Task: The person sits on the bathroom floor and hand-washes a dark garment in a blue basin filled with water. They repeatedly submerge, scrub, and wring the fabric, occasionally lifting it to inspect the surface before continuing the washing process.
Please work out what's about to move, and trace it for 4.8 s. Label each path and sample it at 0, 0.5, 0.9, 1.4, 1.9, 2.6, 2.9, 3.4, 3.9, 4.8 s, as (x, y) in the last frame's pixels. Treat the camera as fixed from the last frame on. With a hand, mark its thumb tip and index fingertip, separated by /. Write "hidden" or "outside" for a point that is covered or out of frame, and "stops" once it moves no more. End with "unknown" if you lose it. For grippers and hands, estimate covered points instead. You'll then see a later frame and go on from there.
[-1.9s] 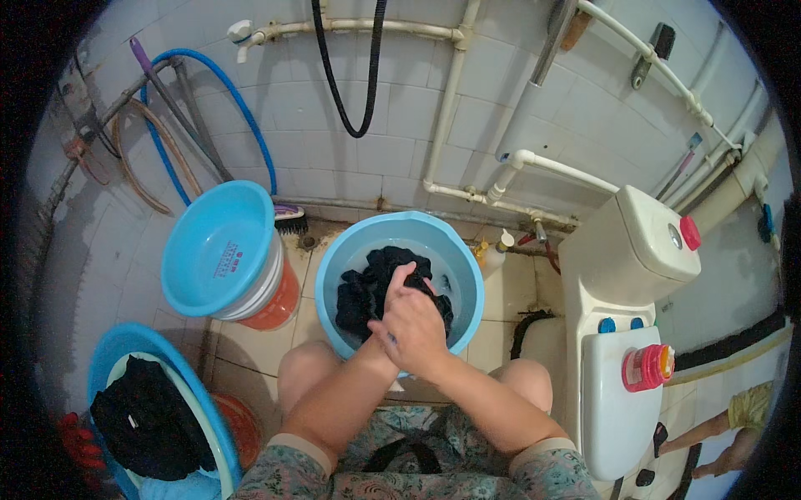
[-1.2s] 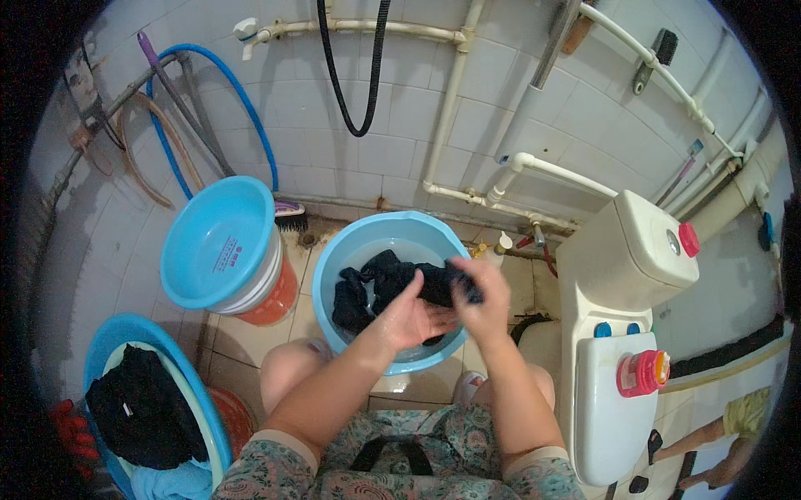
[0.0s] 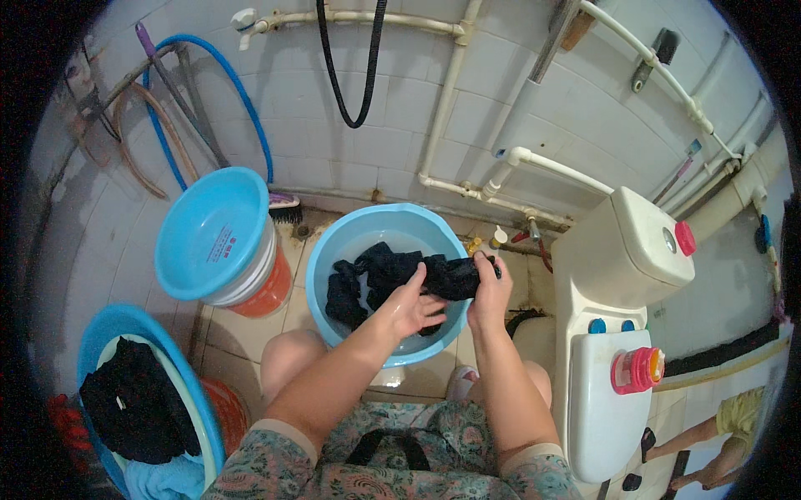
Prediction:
dark garment: (407, 278) (385, 276) (403, 283) (403, 280) (408, 276) (413, 277) (426, 277) (417, 291) (435, 283) (448, 280)
left hand: (422, 261)/(444, 277) (417, 274)/(427, 278) (404, 259)/(416, 262) (407, 273)/(422, 270) (413, 263)/(457, 265) (408, 256)/(444, 259) (412, 253)/(449, 261) (433, 278)/(437, 280) (430, 303)/(435, 259) (437, 332)/(425, 247)
right hand: (478, 257)/(473, 255) (415, 276)/(421, 289) (421, 275)/(428, 259) (392, 319)/(398, 307) (423, 284)/(431, 266) (402, 311)/(404, 301) (450, 269)/(448, 269) (440, 272)/(441, 253) (424, 306)/(437, 260) (457, 271)/(482, 231)

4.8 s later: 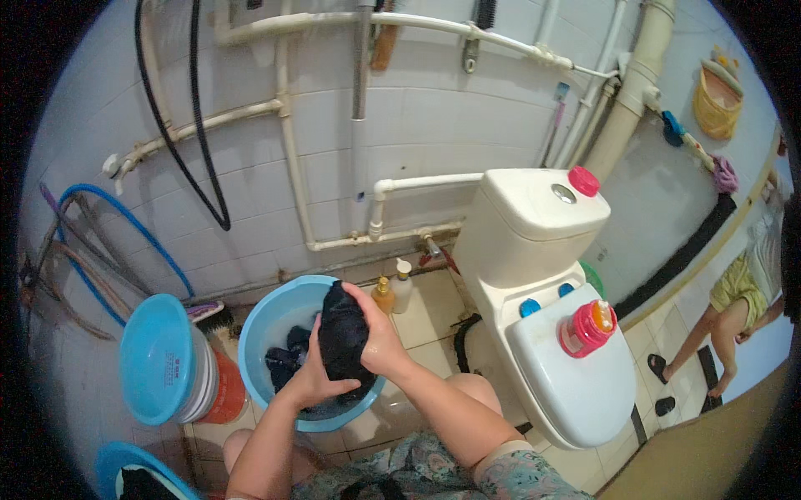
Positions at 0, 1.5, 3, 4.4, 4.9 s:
dark garment: (340, 337) (342, 338) (319, 349) (303, 364) (324, 362)
left hand: (355, 384)/(314, 315) (340, 368)/(314, 313) (291, 342)/(291, 311) (314, 342)/(327, 333) (316, 354)/(305, 337)
right hand: (340, 328)/(348, 284) (364, 332)/(340, 299) (355, 310)/(349, 305) (312, 348)/(326, 337) (325, 354)/(327, 322)

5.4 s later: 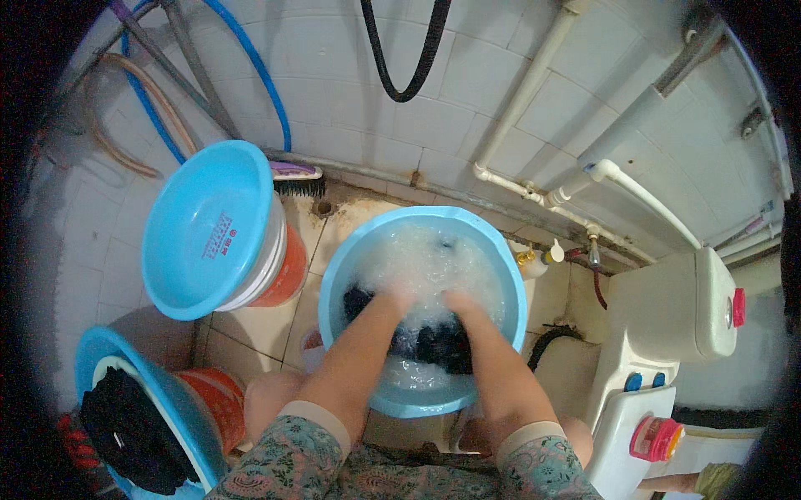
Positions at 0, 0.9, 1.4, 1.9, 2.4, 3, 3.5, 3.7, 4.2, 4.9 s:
dark garment: (425, 335) (427, 279) (420, 314) (421, 304) (420, 272) (444, 302) (464, 316) (465, 326) (466, 312) (481, 332)
left hand: (422, 269)/(408, 259) (400, 315)/(396, 300) (433, 260)/(421, 265) (405, 354)/(416, 311) (407, 314)/(402, 305) (420, 226)/(430, 247) (462, 285)/(461, 298) (466, 300)/(459, 319) (398, 222)/(415, 251) (455, 278)/(471, 279)
right hand: (440, 294)/(446, 292) (435, 330)/(435, 322) (449, 309)/(461, 285) (439, 360)/(452, 314) (455, 312)/(456, 310) (485, 315)/(507, 278) (486, 304)/(496, 273) (506, 292)/(508, 277) (554, 285)/(534, 282) (543, 293)/(535, 273)

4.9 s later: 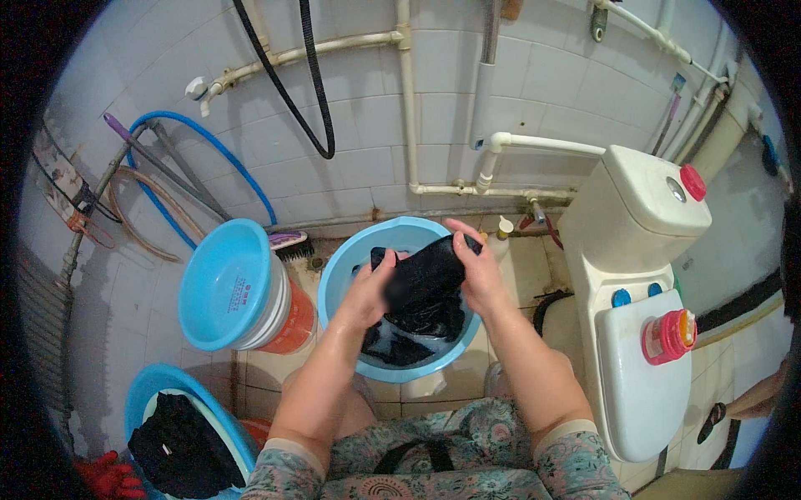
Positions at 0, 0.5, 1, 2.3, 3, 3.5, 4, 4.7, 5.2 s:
dark garment: (423, 285) (420, 302) (413, 297) (422, 307) (379, 284) (423, 307) (387, 280) (402, 264) (375, 297)
left hand: (387, 253)/(406, 254) (385, 271)/(394, 250) (382, 245)/(403, 248) (426, 274)/(425, 268) (281, 236)/(291, 225) (439, 288)/(433, 264) (351, 244)/(368, 242) (354, 245)/(369, 238) (389, 270)/(405, 260)
right hand: (449, 238)/(444, 230) (390, 279)/(393, 255) (424, 263)/(422, 261) (442, 237)/(431, 225) (445, 260)/(445, 256) (431, 275)/(432, 260) (425, 310)/(422, 279) (460, 234)/(446, 229) (399, 280)/(394, 248)

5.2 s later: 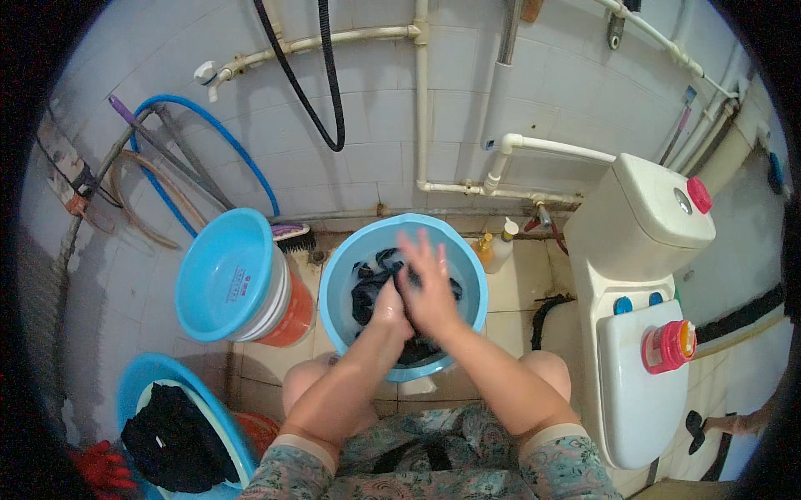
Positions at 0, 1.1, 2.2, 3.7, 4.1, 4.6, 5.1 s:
dark garment: (382, 294) (418, 297) (414, 287) (445, 288) (451, 289) (446, 313) (407, 284)
left hand: (397, 266)/(414, 257) (413, 263)/(432, 253) (388, 246)/(409, 255) (409, 290)/(415, 276) (405, 290)/(399, 280) (432, 276)/(443, 268) (399, 244)/(416, 253)
right hand: (407, 277)/(404, 245) (416, 267)/(415, 246) (425, 274)/(424, 251) (522, 240)/(502, 239) (518, 233)/(504, 237) (497, 248)/(483, 263) (404, 321)/(393, 302)

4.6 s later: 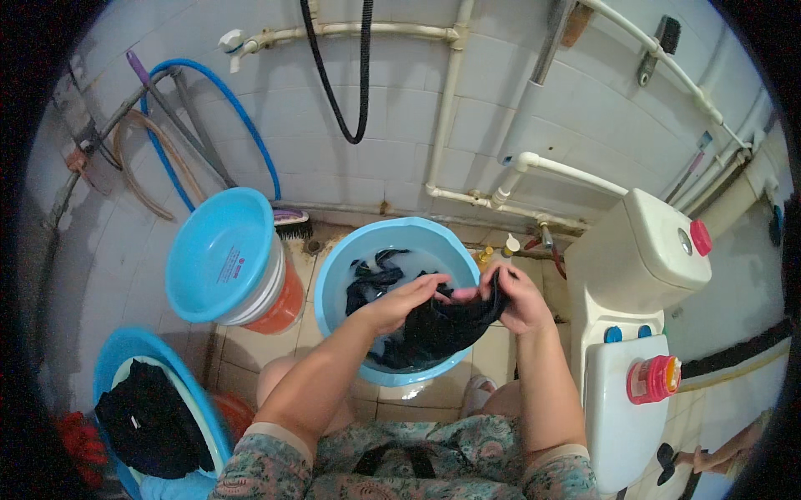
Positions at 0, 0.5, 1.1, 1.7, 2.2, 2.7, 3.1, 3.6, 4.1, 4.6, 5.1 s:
dark garment: (444, 322) (409, 289) (434, 313) (427, 310) (413, 315) (418, 274) (418, 287) (411, 286) (405, 297) (400, 293) (406, 307)
left hand: (434, 283)/(444, 276) (405, 248)/(420, 259) (415, 266)/(424, 276) (377, 251)/(418, 247) (398, 253)/(459, 267) (411, 237)/(410, 249) (415, 254)/(416, 264) (397, 256)/(398, 254) (396, 265)/(401, 263) (395, 258)/(400, 258) (406, 273)/(411, 274)
right hand: (506, 265)/(489, 278) (402, 326)/(395, 306) (447, 255)/(441, 258) (414, 282)/(433, 250) (412, 317)/(414, 287) (456, 257)/(448, 258) (440, 264)/(434, 265) (425, 300)/(456, 263) (425, 329)/(422, 276) (422, 317)/(404, 286) (430, 327)/(424, 278)

